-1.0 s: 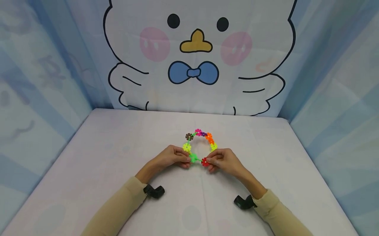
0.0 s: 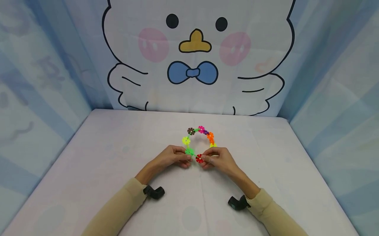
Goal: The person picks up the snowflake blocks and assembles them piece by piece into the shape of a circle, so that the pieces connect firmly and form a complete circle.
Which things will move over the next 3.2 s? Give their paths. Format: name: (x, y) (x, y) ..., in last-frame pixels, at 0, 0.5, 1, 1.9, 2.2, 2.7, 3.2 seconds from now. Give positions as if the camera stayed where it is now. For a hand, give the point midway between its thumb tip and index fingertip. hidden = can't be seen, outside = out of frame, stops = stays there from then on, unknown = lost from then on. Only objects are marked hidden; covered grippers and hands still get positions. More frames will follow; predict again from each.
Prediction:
right hand: (203, 157) (198, 157) (215, 150) (208, 150) stops

